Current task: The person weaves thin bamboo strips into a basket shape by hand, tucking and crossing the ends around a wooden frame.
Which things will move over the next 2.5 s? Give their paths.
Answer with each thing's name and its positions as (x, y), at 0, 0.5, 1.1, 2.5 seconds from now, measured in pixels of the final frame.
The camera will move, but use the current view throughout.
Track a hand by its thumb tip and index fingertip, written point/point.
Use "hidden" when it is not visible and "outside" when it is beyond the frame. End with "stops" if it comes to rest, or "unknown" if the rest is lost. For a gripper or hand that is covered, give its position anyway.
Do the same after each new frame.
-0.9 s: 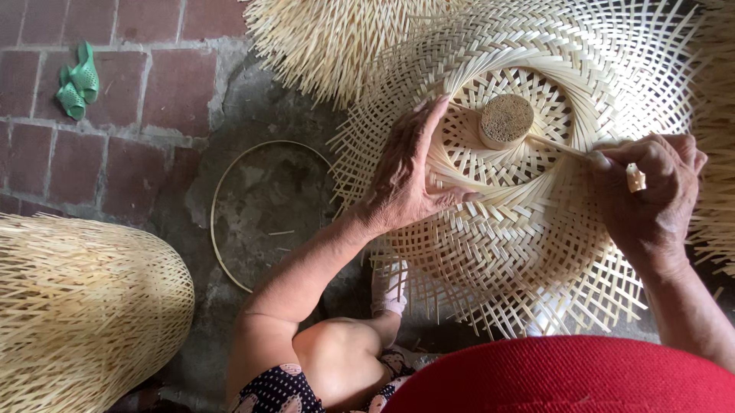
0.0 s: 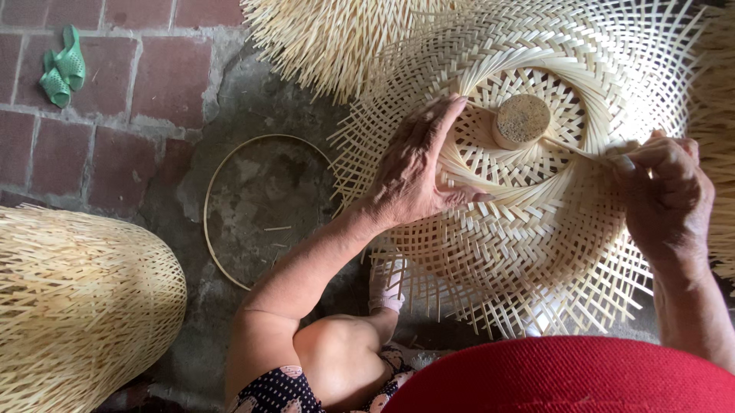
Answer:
thin bamboo hoop: (273, 213) (273, 213) (273, 213) (232, 142)
woven bamboo basket on wooden frame: (517, 143) (517, 143) (509, 140) (518, 120)
thin bamboo stick: (557, 143) (559, 144) (548, 139) (563, 117)
left hand: (483, 198)/(456, 99) (482, 201)/(456, 103) (481, 198)/(448, 93) (297, 188)/(294, 181)
right hand: (618, 160)/(620, 177) (611, 158)/(619, 175) (605, 156)/(618, 181) outside

